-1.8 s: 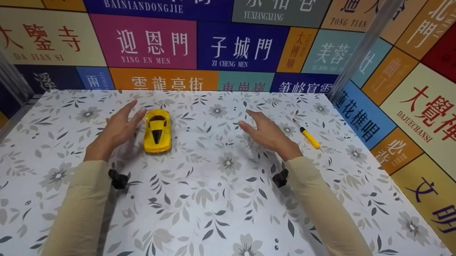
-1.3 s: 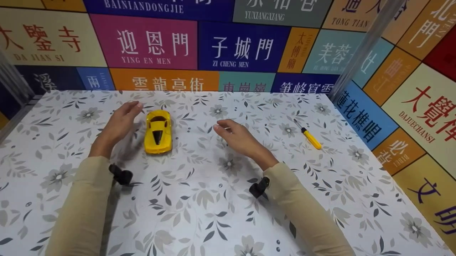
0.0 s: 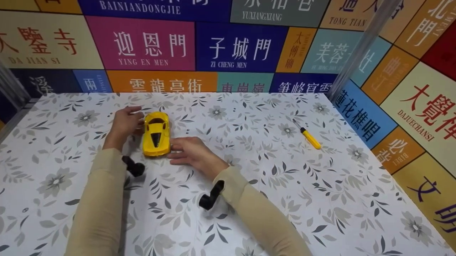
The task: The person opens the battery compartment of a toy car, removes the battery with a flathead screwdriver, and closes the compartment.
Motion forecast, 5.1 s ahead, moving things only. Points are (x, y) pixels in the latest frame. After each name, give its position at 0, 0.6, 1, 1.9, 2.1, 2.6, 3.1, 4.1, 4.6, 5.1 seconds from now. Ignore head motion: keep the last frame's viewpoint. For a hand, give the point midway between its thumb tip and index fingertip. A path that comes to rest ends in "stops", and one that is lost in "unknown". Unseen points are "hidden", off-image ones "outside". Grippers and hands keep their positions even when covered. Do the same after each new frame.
yellow toy car: (156, 134) (157, 135) (158, 136) (170, 143) (175, 145) (190, 145) (208, 151) (221, 150) (223, 152) (219, 148)
left hand: (147, 107) (151, 112) (148, 112) (153, 123) (155, 126) (167, 129) (183, 136) (197, 142) (198, 143) (195, 139)
right hand: (175, 138) (173, 142) (174, 143) (195, 145) (201, 145) (220, 144) (239, 140) (253, 132) stops

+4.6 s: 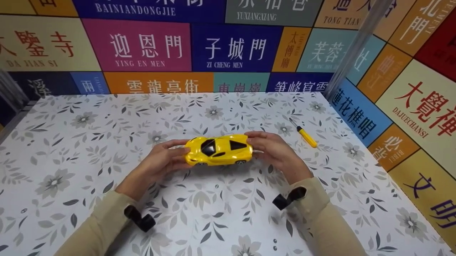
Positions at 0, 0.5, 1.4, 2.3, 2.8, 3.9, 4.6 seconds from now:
yellow toy car: (219, 151) (215, 147) (214, 143) stops

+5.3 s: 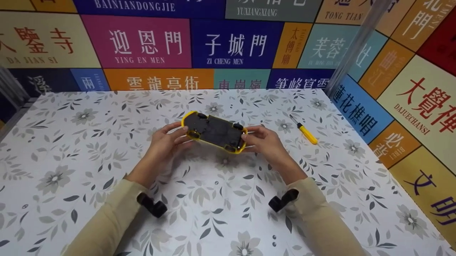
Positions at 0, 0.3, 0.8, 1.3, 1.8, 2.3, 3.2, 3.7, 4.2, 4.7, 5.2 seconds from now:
yellow toy car: (214, 132) (213, 132) (212, 133) (208, 135) (209, 132) (211, 133) (213, 138) (215, 141) (215, 142) (216, 144) (217, 146)
black battery cover: (216, 133) (215, 133) (213, 134) (209, 136) (211, 133) (212, 133) (214, 138) (215, 140) (215, 141) stops
left hand: (189, 123) (190, 122) (195, 123) (195, 126) (198, 126) (199, 125) (202, 129) (204, 131) (204, 132) (205, 133) (207, 135)
right hand: (247, 130) (245, 132) (240, 136) (235, 140) (235, 139) (233, 145) (230, 132) (223, 131) (224, 135) (224, 138) (227, 139)

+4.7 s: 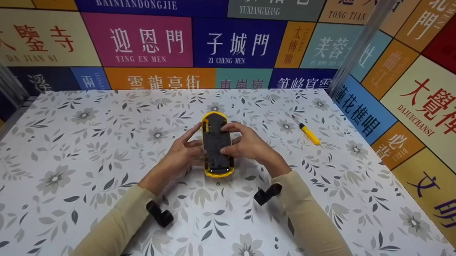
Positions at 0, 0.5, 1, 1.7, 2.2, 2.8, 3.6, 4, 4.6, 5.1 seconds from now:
black battery cover: (217, 143) (219, 144) (218, 142) (223, 131) (239, 119) (254, 118) (266, 130) (266, 134) (264, 137) (264, 137)
right hand: (226, 138) (229, 139) (228, 133) (237, 122) (253, 111) (269, 109) (279, 122) (279, 126) (277, 128) (274, 123)

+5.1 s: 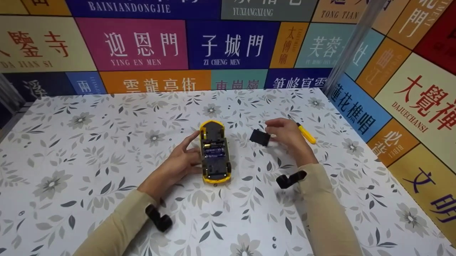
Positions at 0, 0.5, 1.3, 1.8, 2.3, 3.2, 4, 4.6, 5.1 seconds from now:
yellow-handled screwdriver: (304, 132) (304, 132) (304, 132) (302, 129) (302, 129) (298, 112) (290, 96) (273, 106) (257, 118)
right hand: (270, 123) (289, 117) (315, 125) (314, 132) (311, 134) (312, 112) (306, 93) (289, 95) (271, 104)

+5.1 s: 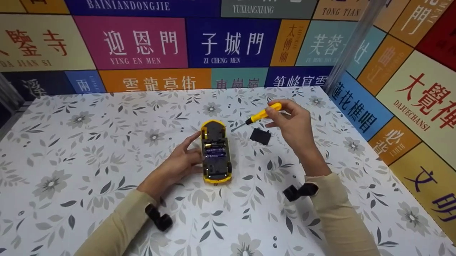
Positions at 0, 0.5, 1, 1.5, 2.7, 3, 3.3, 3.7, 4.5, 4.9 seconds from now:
yellow-handled screwdriver: (257, 117) (247, 125) (243, 130) (241, 131) (248, 131) (249, 131) (246, 130) (240, 132) (249, 131) (249, 130)
right hand: (271, 103) (259, 113) (254, 117) (249, 120) (260, 119) (263, 119) (257, 118) (248, 122) (263, 119) (262, 118)

